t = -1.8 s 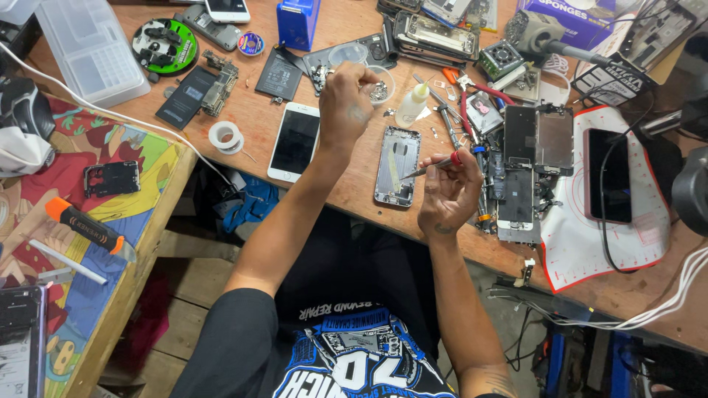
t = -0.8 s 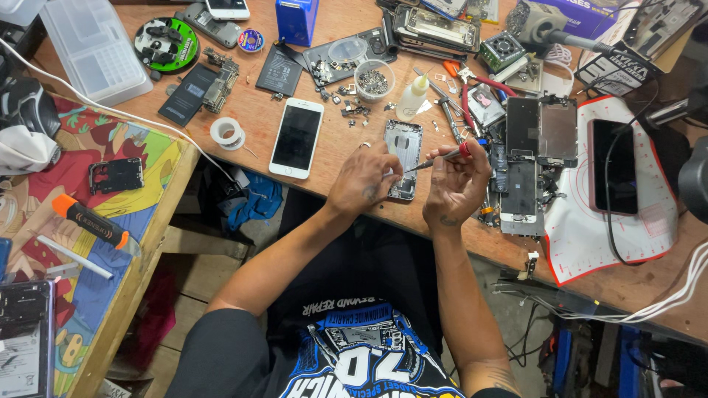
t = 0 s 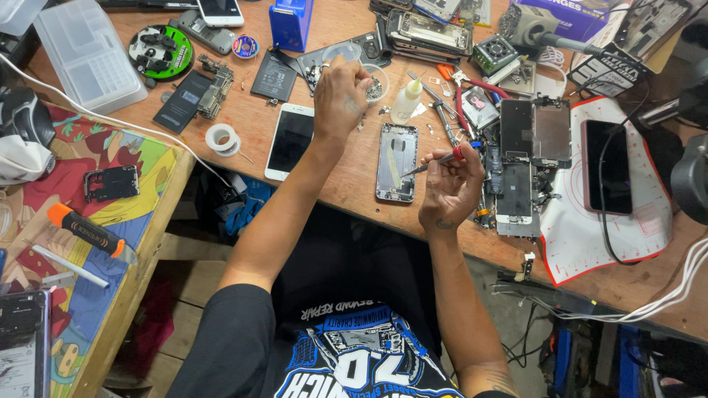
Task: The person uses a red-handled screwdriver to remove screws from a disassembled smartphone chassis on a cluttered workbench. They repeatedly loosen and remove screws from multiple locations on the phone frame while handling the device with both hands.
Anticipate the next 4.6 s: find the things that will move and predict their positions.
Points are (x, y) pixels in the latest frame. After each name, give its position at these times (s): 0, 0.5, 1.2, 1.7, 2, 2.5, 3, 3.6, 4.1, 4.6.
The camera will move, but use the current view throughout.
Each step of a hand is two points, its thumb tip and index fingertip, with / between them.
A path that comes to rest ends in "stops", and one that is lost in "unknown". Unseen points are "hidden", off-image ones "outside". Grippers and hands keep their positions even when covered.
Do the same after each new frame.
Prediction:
red-handled screwdriver: (431, 165) (430, 162) (407, 178) (397, 185) (393, 190) (393, 184) (396, 183) (398, 180) stops
left hand: (371, 79)/(364, 78) (377, 179)/(384, 174) (382, 205)/(377, 194) stops
right hand: (436, 165)/(462, 144) (432, 163)/(462, 142) (408, 180)/(426, 155) (400, 184)/(417, 166) (390, 193)/(401, 177) (397, 183)/(402, 166) (393, 195)/(412, 170) (403, 182)/(413, 157) (412, 177)/(427, 154) (409, 180)/(423, 159)

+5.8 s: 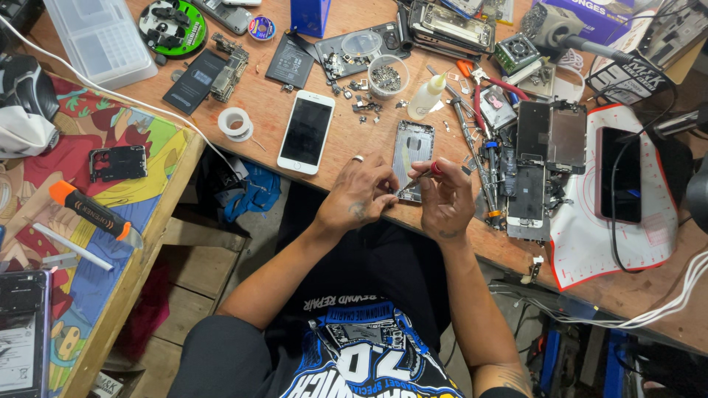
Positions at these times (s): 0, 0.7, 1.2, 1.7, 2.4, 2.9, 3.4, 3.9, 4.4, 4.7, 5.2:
red-handled screwdriver: (417, 179) (438, 175) (436, 177) (426, 179) (422, 179) (416, 178) (413, 180) (428, 174) (433, 175) (426, 177) (421, 178)
right hand: (422, 181)/(438, 162) (445, 173)/(470, 154) (443, 176)/(466, 158) (430, 181)/(453, 162) (419, 182)/(449, 163) (413, 183)/(440, 163) (408, 183)/(436, 161) (429, 178)/(460, 156) (435, 178)/(465, 156) (426, 182)/(455, 159) (419, 183)/(445, 162)

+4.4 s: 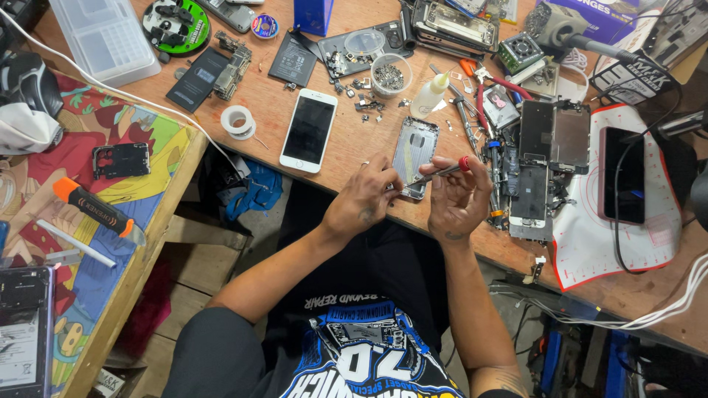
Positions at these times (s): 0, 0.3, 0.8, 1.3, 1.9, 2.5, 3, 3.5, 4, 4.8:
red-handled screwdriver: (435, 175) (428, 177) (422, 178) (436, 174) (438, 174) (438, 172) (440, 172) (425, 175) (415, 179) (412, 177)
left hand: (396, 193)/(398, 189) (393, 190)/(393, 184) (393, 192)/(393, 183) (398, 196)/(401, 188) (397, 184)/(397, 182) (394, 68)/(395, 69) (400, 185)/(402, 173) (396, 193)/(394, 181) stops
right hand: (437, 177)/(467, 156) (428, 181)/(457, 159) (421, 182)/(447, 161) (436, 178)/(468, 159) (438, 177)/(472, 157) (436, 176)/(469, 155) (439, 174)/(473, 156) (423, 181)/(451, 161) (415, 182)/(438, 166) (411, 177)/(420, 162)

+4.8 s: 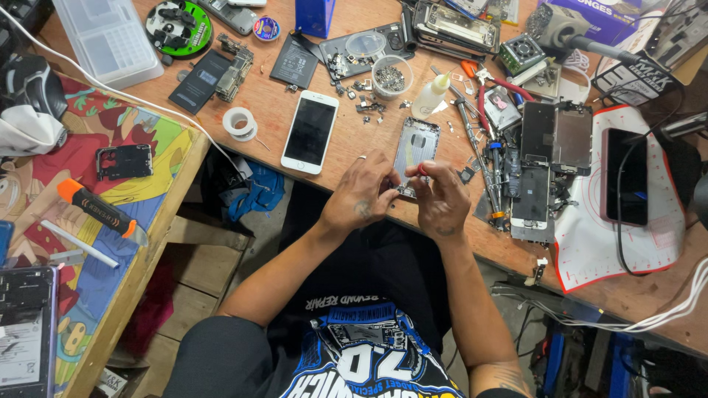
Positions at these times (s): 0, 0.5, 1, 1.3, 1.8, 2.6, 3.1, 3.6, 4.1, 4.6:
red-handled screwdriver: (412, 179) (417, 177) (413, 181) (413, 182) (418, 177) (431, 174) (434, 175) stops
left hand: (396, 193)/(392, 182) (395, 193)/(393, 183) (394, 192)/(393, 183) (393, 193)/(393, 183) (393, 193)/(392, 184) (403, 189)/(401, 184) (396, 99)/(391, 100) (393, 83)/(390, 80) (398, 144)/(398, 137) (397, 199)/(395, 183)
right hand: (411, 178)/(419, 164) (422, 180)/(432, 161) (417, 180)/(428, 162) (415, 181)/(431, 162) (422, 180)/(439, 161) (436, 177)/(460, 160) (439, 178)/(463, 162) (436, 177)/(461, 159) (445, 172)/(470, 155) (445, 173)/(474, 154)

